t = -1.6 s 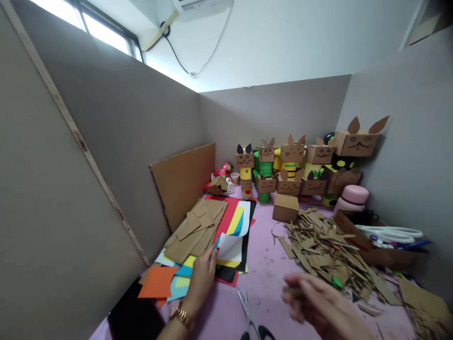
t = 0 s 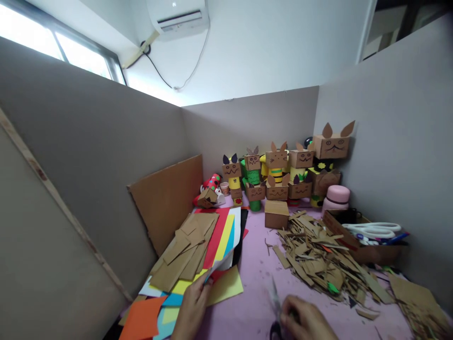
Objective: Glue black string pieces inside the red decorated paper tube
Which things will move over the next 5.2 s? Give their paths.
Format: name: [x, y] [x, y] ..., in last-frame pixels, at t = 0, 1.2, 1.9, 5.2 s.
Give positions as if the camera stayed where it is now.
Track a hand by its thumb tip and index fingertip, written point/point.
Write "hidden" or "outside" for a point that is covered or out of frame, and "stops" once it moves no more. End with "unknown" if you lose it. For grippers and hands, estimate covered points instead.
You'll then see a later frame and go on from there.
black-handled scissors: [277, 314] [299, 301] stops
stack of colored paper sheets: [219, 247] [218, 248] [219, 244] [191, 237]
left hand: [213, 279]/[218, 269] [210, 266]/[212, 271] [213, 268]/[214, 267] [184, 250]/[182, 251]
right hand: [289, 314]/[287, 319] [228, 277]/[225, 263] [229, 267]/[226, 258] [208, 247]/[205, 252]

